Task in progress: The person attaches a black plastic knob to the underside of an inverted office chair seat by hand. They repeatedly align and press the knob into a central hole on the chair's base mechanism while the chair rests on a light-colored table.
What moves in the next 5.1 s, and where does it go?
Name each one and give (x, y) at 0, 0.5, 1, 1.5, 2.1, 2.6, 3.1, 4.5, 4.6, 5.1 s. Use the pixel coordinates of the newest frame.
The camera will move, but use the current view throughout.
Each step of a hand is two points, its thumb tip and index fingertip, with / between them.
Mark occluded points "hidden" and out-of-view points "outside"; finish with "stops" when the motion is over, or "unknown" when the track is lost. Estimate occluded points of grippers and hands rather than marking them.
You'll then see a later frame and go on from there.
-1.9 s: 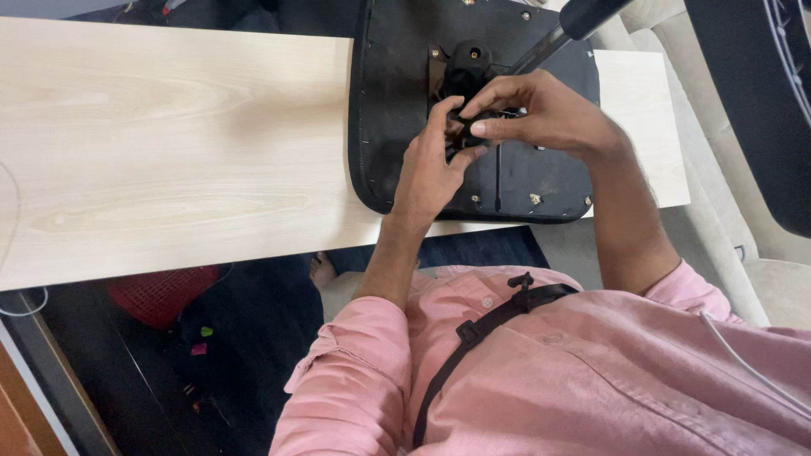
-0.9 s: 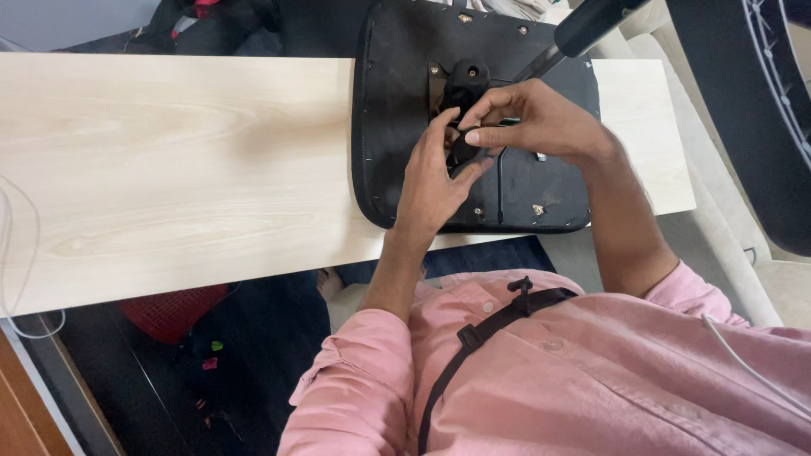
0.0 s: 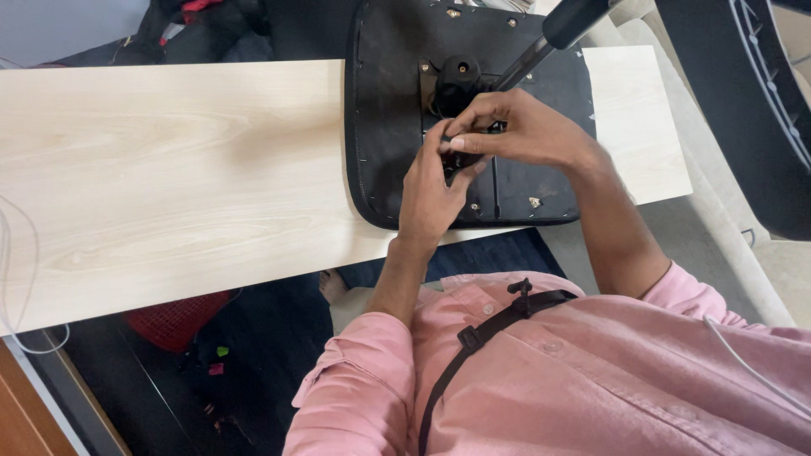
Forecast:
left hand: (479, 164)/(448, 120) (473, 154)/(447, 103) (481, 161)/(449, 105) (486, 164)/(446, 106) (478, 161)/(450, 106) (488, 161)/(452, 110) (471, 155)/(452, 134) (480, 160)/(448, 124) stops

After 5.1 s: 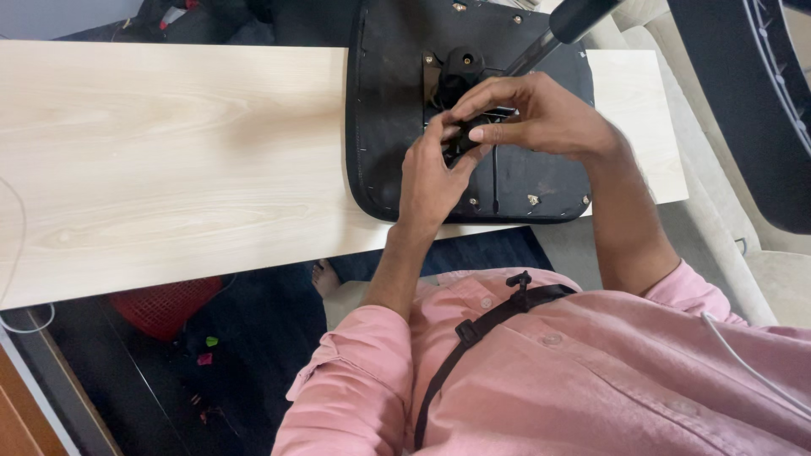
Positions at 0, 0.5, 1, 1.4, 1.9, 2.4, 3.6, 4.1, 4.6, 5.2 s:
left hand: (488, 147)/(456, 113) (473, 143)/(449, 93) (480, 151)/(441, 90) (484, 148)/(445, 102) (477, 150)/(452, 134) (482, 150)/(463, 125) (475, 151)/(452, 115) (469, 154)/(450, 134) (465, 147)/(453, 121) (476, 154)/(452, 125)

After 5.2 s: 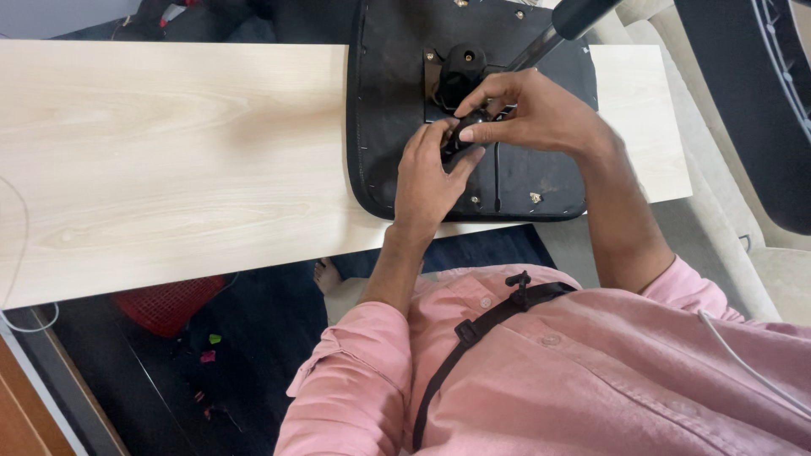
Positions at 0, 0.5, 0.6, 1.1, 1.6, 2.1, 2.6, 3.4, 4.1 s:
left hand: (477, 152)/(452, 123) (472, 148)/(456, 120) (470, 151)/(458, 121) (477, 154)/(453, 120) (481, 158)/(456, 128) (468, 149)/(452, 120) (472, 154)/(449, 108) stops

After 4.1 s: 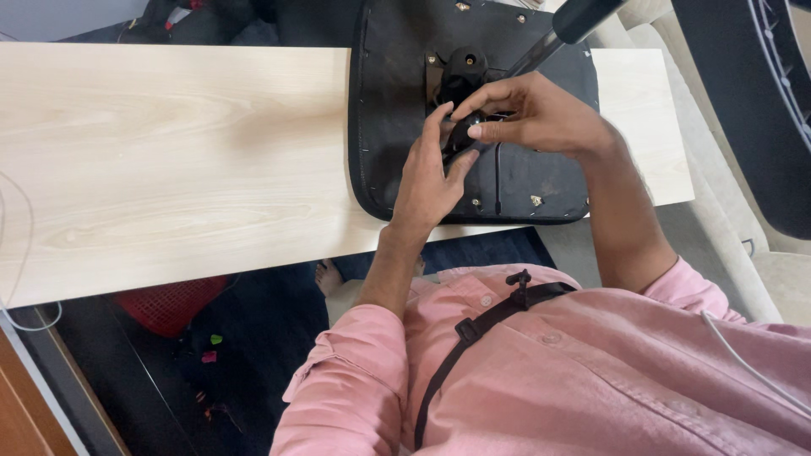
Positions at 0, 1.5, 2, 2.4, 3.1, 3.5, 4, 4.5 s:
black plastic knob: (464, 132) (465, 139) (464, 142) (469, 145) (473, 108) stops
left hand: (475, 154)/(449, 103) (482, 158)/(453, 103) (481, 160)/(450, 110) (480, 164)/(452, 114) (474, 123)/(466, 97) (473, 122)/(465, 95) (460, 122)/(455, 102) (473, 123)/(460, 108)
right hand: (471, 135)/(455, 120) (472, 139)/(457, 126) (473, 140)/(462, 125) (473, 152)/(462, 131) (486, 105)/(478, 87) (486, 103)/(479, 85) (491, 95)/(482, 77) (478, 101)/(480, 81)

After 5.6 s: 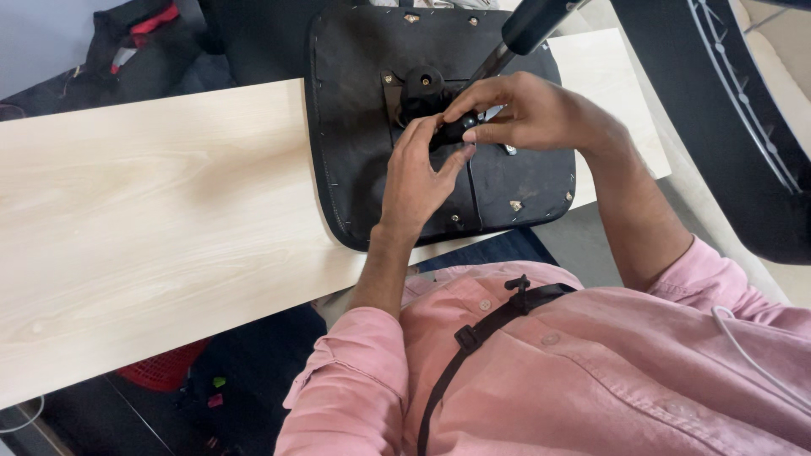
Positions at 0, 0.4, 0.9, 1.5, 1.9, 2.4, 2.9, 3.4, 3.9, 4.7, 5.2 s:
black plastic knob: (455, 129) (452, 128) (446, 129) (443, 118) (441, 113) (443, 116) (441, 116) stops
left hand: (471, 150)/(445, 118) (469, 148)/(437, 97) (461, 144)/(429, 97) (450, 143)/(422, 94) (448, 129)/(435, 105) (445, 128)/(434, 110) (448, 127)/(435, 109) (444, 122)/(432, 102) (445, 128)/(428, 109) (460, 124)/(433, 95) (455, 116)/(434, 87)
right hand: (465, 139)/(442, 115) (458, 135)/(446, 109) (446, 126)/(450, 113) (439, 127)/(429, 99) (440, 116)/(442, 93) (438, 127)/(435, 98) (437, 124)/(432, 98) (439, 119)/(434, 93) (441, 115)/(444, 93) (441, 104)/(443, 93) (440, 108)/(435, 90)

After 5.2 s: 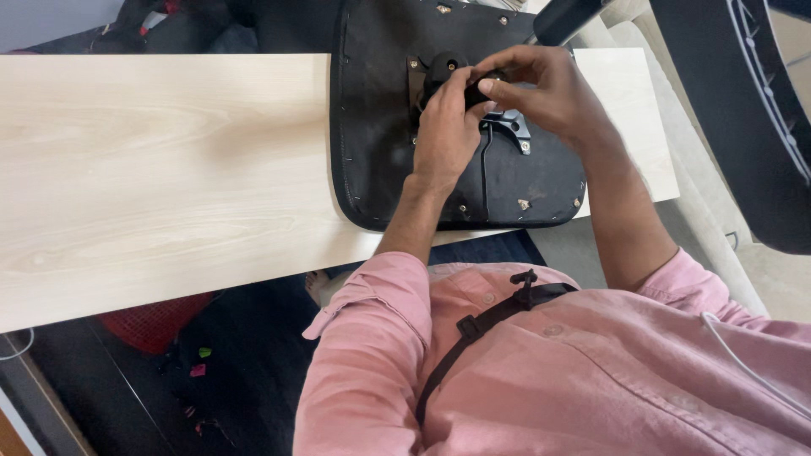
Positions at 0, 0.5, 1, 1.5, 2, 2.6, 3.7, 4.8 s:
left hand: (493, 100)/(476, 70) (493, 103)/(470, 51) (490, 106)/(463, 58) (480, 101)/(463, 59) (486, 103)/(464, 56) (478, 101)/(464, 57) (487, 102)/(473, 55) (478, 107)/(472, 76)
right hand: (484, 86)/(480, 70) (484, 84)/(480, 66) (483, 83)/(485, 73) (473, 92)/(473, 68) (476, 83)/(467, 61) (469, 93)/(464, 60) (481, 97)/(475, 65) (482, 88)/(473, 70)

